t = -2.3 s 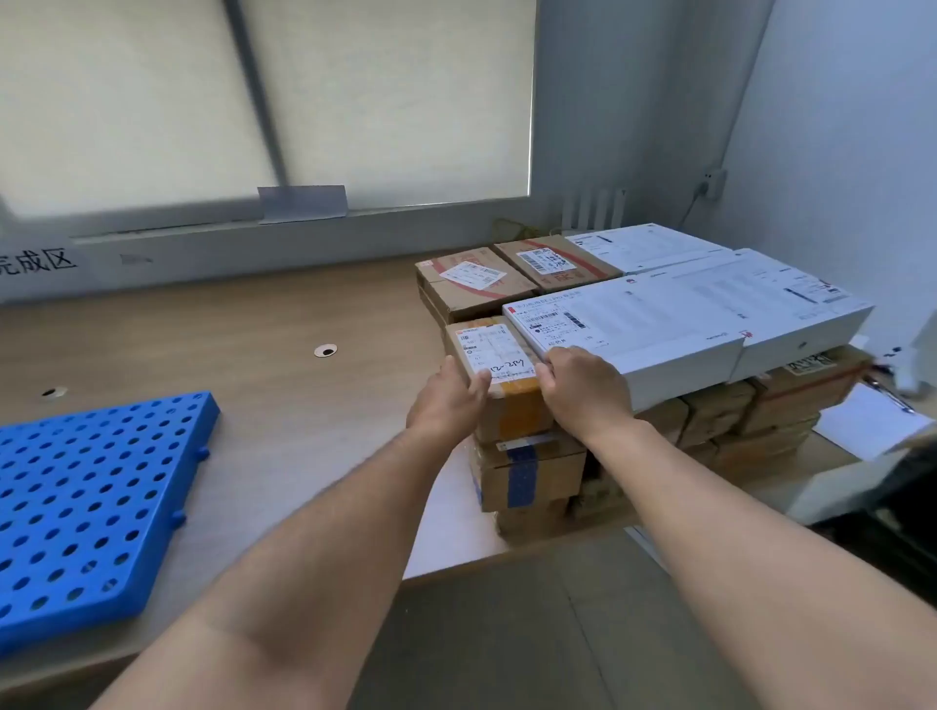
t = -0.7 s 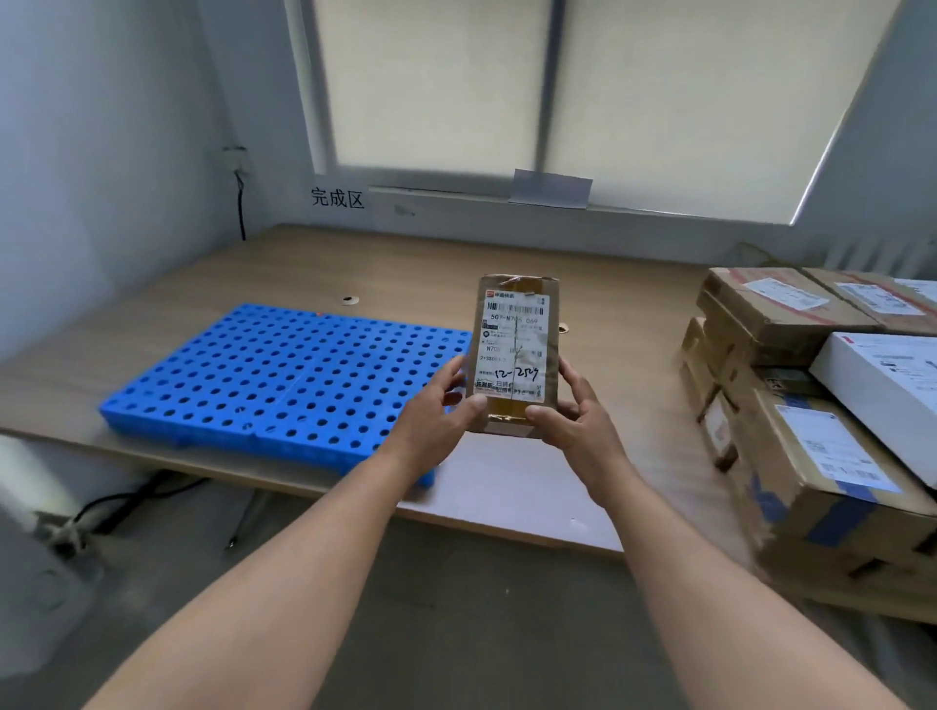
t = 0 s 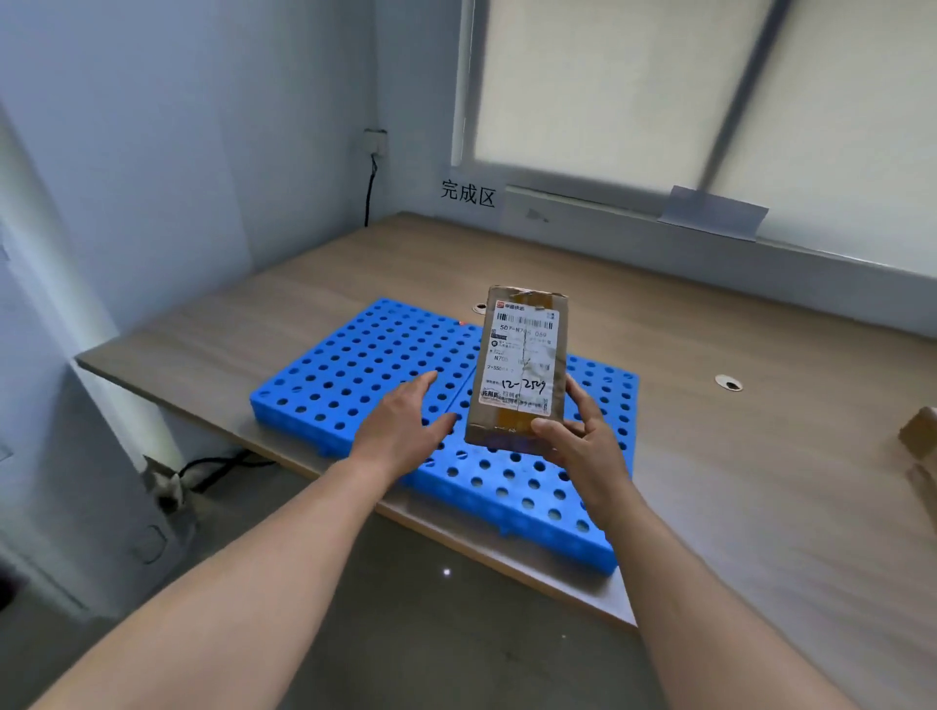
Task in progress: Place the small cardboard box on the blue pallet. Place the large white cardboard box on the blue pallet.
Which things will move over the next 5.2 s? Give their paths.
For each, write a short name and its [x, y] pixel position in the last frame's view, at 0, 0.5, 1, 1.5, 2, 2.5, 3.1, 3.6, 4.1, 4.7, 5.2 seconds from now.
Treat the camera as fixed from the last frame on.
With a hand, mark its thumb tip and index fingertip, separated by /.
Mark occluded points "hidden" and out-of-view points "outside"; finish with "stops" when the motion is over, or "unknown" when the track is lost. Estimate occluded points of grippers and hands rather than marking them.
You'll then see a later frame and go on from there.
small brown box with orange tape: [520, 367] [478, 328] [420, 314] [378, 301] stops
left hand: [456, 408]/[435, 364] [423, 352]/[410, 316] [373, 331]/[375, 303] [340, 334]/[346, 300] [341, 330]/[354, 303] [344, 330]/[357, 310] [341, 284]/[338, 262] [478, 361]/[482, 318] [741, 553]/[750, 484] outside outside
right hand: [536, 425]/[555, 375] [487, 363]/[506, 332] [419, 338]/[440, 318] [372, 315]/[393, 302] [368, 312]/[379, 313] [369, 311]/[378, 310] [390, 306]/[410, 296] [523, 374]/[545, 356] [816, 631]/[853, 610] outside outside

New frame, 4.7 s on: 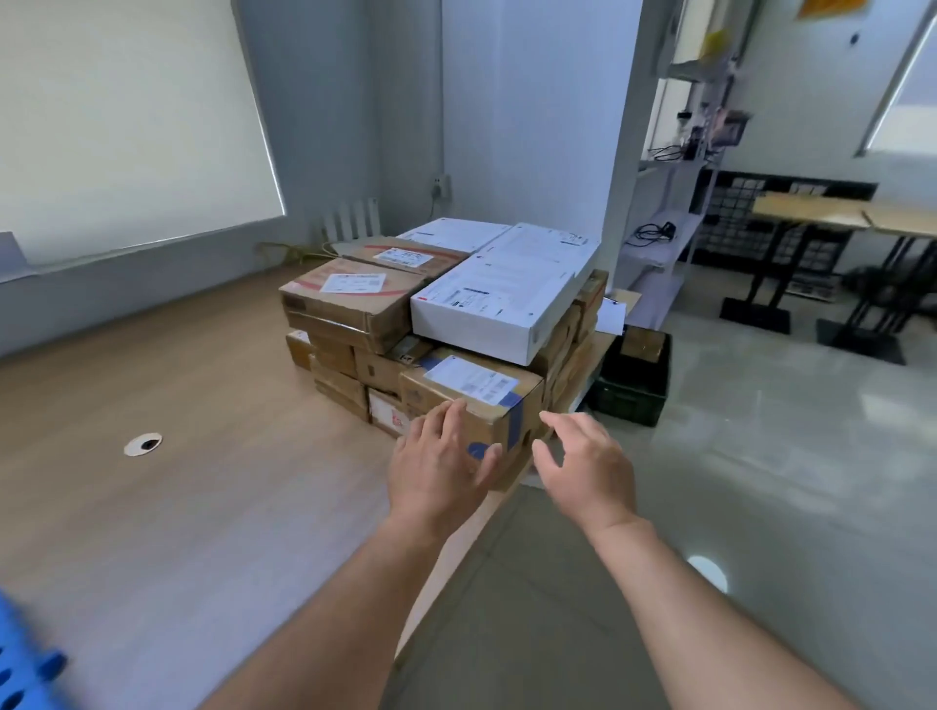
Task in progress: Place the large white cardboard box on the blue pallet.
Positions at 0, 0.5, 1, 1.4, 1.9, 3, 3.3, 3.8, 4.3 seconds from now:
white router box: [490, 305] [490, 305] [490, 305] [487, 313] [492, 305] [181, 424] outside outside outside
left hand: [499, 434]/[461, 385] [509, 322]/[459, 296] [503, 305]/[462, 314] [511, 307]/[485, 318] [506, 317]/[493, 297] outside outside unknown
right hand: [540, 442]/[543, 415] [558, 336]/[561, 321] [558, 276]/[569, 264] [561, 266]/[563, 266] [565, 283]/[552, 273] [351, 424]/[327, 374] [199, 555]/[171, 487] outside outside

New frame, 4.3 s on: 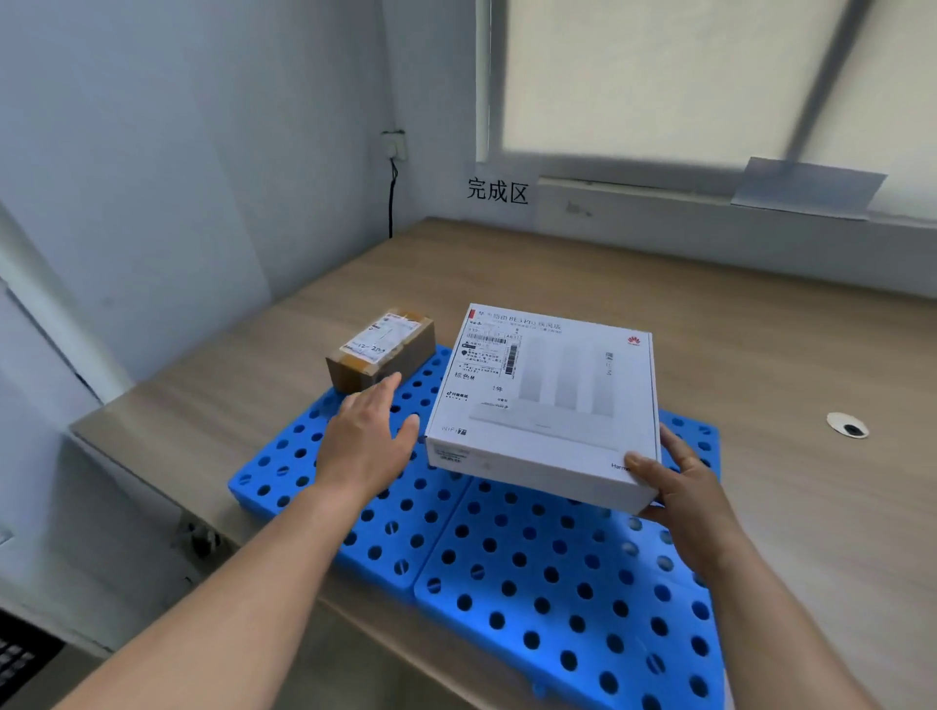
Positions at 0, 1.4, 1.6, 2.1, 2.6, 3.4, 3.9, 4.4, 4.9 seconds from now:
white router box: [546, 400] [481, 382] [480, 382] [477, 380] [485, 383] stops
left hand: [413, 409]/[391, 365] [378, 377]/[381, 358] [380, 375]/[380, 363] [380, 365]/[375, 357] [482, 363]/[488, 317] outside unknown
right hand: [628, 458]/[648, 420] [521, 412]/[541, 398] [520, 410]/[544, 395] [521, 406]/[561, 401] [575, 414]/[605, 390] outside unknown

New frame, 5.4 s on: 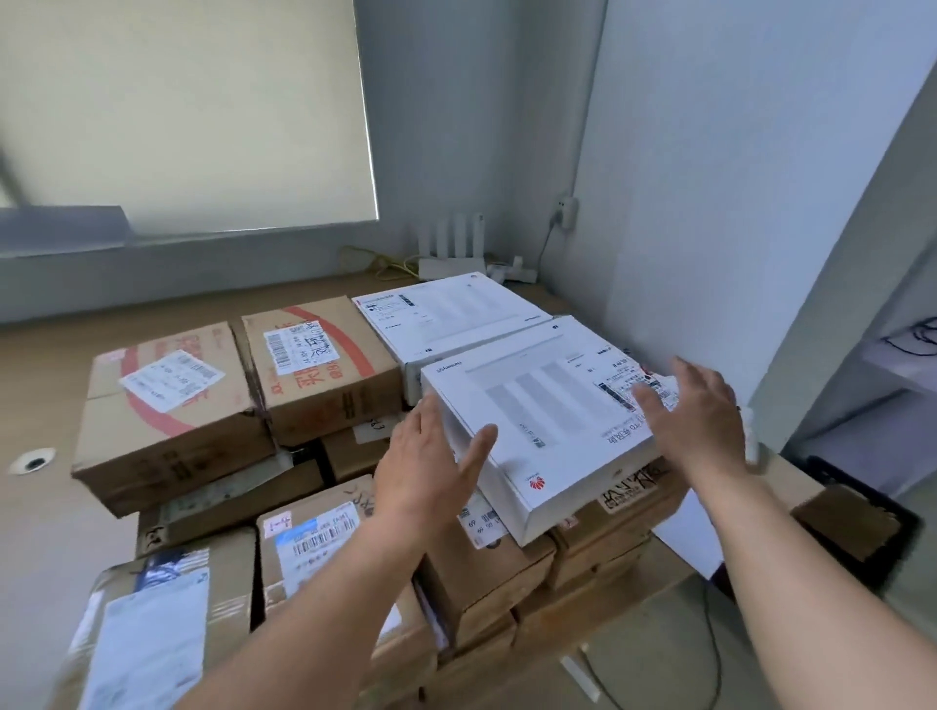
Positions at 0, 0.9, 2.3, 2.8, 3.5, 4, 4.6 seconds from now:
white router box: [545, 413] [560, 380] outside outside outside outside outside
left hand: [491, 425]/[427, 380] [495, 441]/[464, 390] unknown
right hand: [640, 385]/[675, 358] [659, 398]/[646, 362] outside outside outside outside outside

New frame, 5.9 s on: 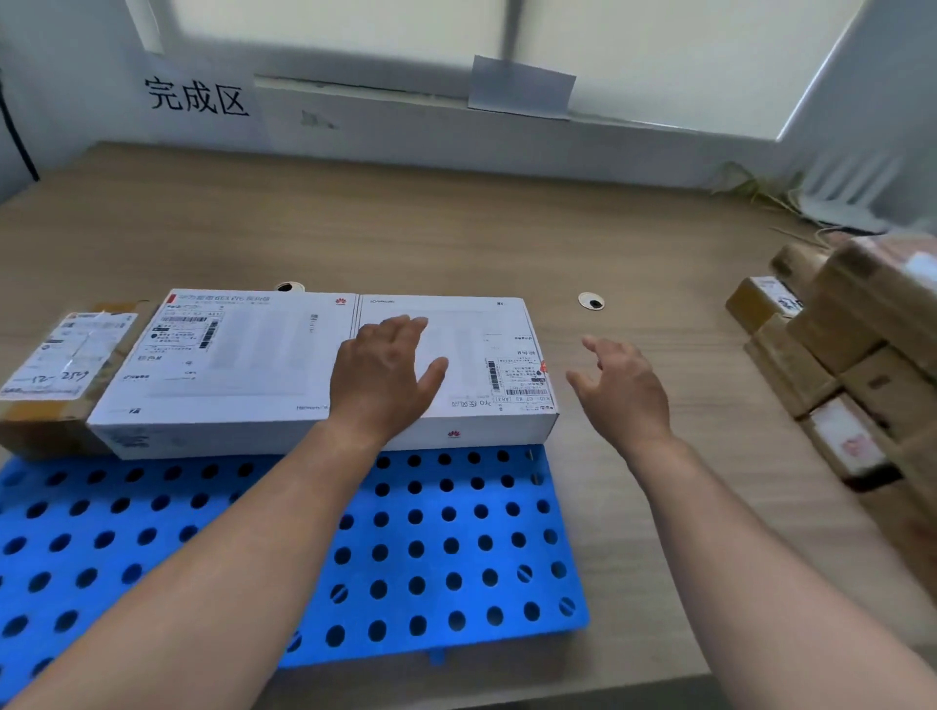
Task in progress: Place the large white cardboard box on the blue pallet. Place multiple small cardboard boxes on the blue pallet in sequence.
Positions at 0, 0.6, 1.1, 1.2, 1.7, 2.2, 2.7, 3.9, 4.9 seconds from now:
brown box with red stripe and diagonal label: [933, 300] [933, 300] [933, 300] [933, 300] [933, 300] [928, 301] outside [770, 364] [298, 511]
left hand: [441, 353]/[418, 310] [818, 420]/[773, 341] outside outside outside outside/[923, 293] outside [874, 546]/[794, 469] outside
right hand: [573, 367]/[586, 336] [870, 427]/[879, 378] outside outside outside outside outside outside outside/[445, 606]

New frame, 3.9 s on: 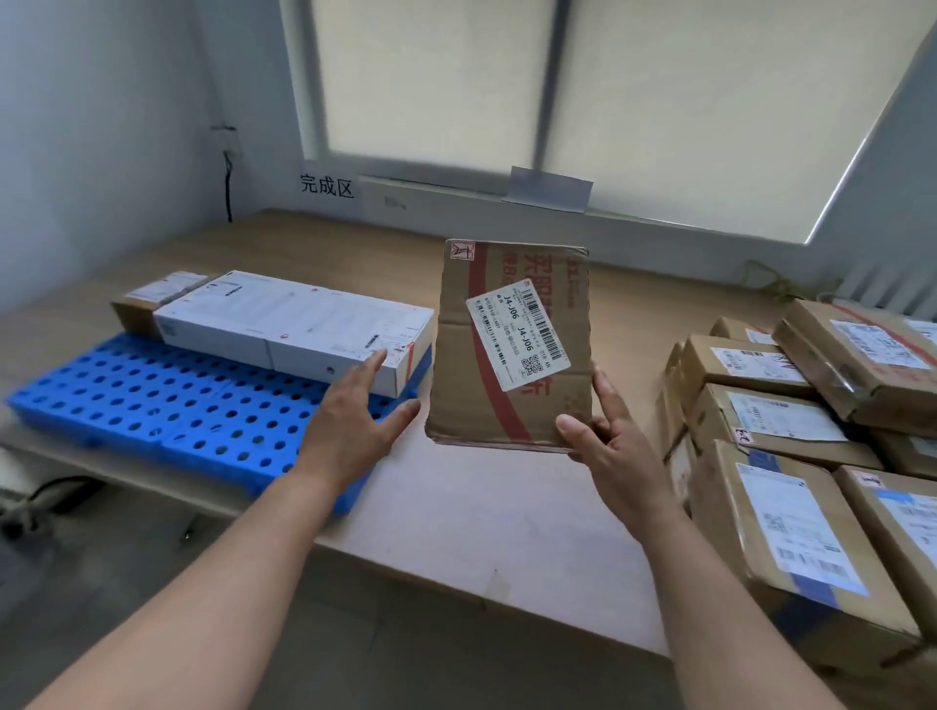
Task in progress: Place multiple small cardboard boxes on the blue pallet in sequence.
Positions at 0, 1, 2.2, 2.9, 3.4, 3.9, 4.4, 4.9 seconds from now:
brown box with red stripe and diagonal label: [512, 344] [197, 365] [167, 383] [181, 384] [181, 382] [169, 362] [169, 362] hidden
left hand: [416, 398]/[381, 342] outside outside [0, 391]/[37, 342] outside/[27, 327] [69, 319]/[92, 280] [236, 409]/[284, 340] [419, 613]/[487, 494]
right hand: [560, 422]/[583, 361] [145, 417]/[189, 363] [73, 386]/[124, 355] [62, 369]/[105, 358] [66, 360]/[125, 358] [107, 338]/[149, 318] [258, 442]/[316, 409] [438, 653]/[535, 631]

